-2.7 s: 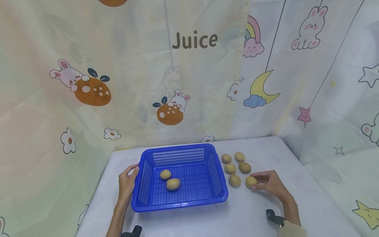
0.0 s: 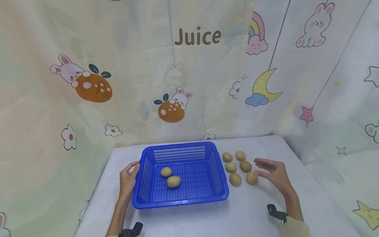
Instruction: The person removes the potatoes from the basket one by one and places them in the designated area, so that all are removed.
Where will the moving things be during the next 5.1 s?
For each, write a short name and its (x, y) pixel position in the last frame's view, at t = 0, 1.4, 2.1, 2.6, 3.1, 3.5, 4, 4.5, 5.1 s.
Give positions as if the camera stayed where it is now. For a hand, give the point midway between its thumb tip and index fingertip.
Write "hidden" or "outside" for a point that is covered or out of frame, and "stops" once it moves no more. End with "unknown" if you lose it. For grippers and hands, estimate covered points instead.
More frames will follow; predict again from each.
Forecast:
right hand: (257, 167) (210, 144) (190, 147) (181, 156) (177, 166) (175, 176) (175, 182) stops

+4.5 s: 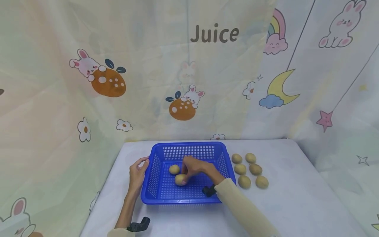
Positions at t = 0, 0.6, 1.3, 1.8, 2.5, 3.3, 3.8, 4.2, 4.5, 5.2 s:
large oval yellow potato: (181, 180) (181, 180) (183, 180) (182, 177) (186, 173) (197, 170) (203, 170) (211, 168) (216, 167) (228, 167)
right hand: (183, 182) (183, 182) (185, 182) (184, 179) (187, 175) (198, 172) (205, 173) (212, 171) (217, 168) (229, 170)

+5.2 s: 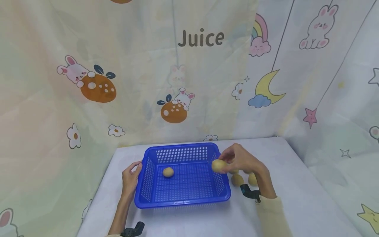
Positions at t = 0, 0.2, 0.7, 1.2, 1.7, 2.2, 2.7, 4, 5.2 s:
large oval yellow potato: (219, 166) (224, 167) (232, 167) (238, 174) (240, 181) (242, 190) (243, 195) stops
right hand: (221, 169) (225, 170) (234, 170) (240, 175) (243, 185) (244, 192) (245, 197) stops

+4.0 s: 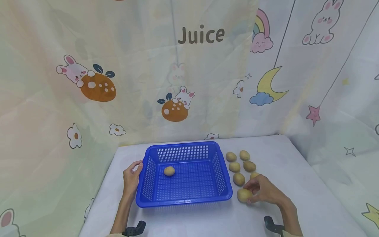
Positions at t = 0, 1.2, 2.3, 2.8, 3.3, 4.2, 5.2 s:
right hand: (247, 198) (249, 197) (248, 182) (234, 165) (212, 154) (182, 154) (170, 163)

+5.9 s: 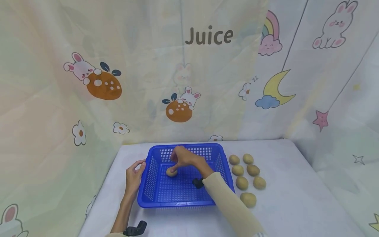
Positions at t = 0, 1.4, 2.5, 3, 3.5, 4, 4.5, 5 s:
small yellow potato: (172, 172) (172, 173) (175, 167) (181, 166) (188, 164) (193, 163) (201, 163) (208, 163)
right hand: (171, 166) (173, 175) (176, 169) (183, 168) (190, 167) (194, 165) (203, 166) (210, 166)

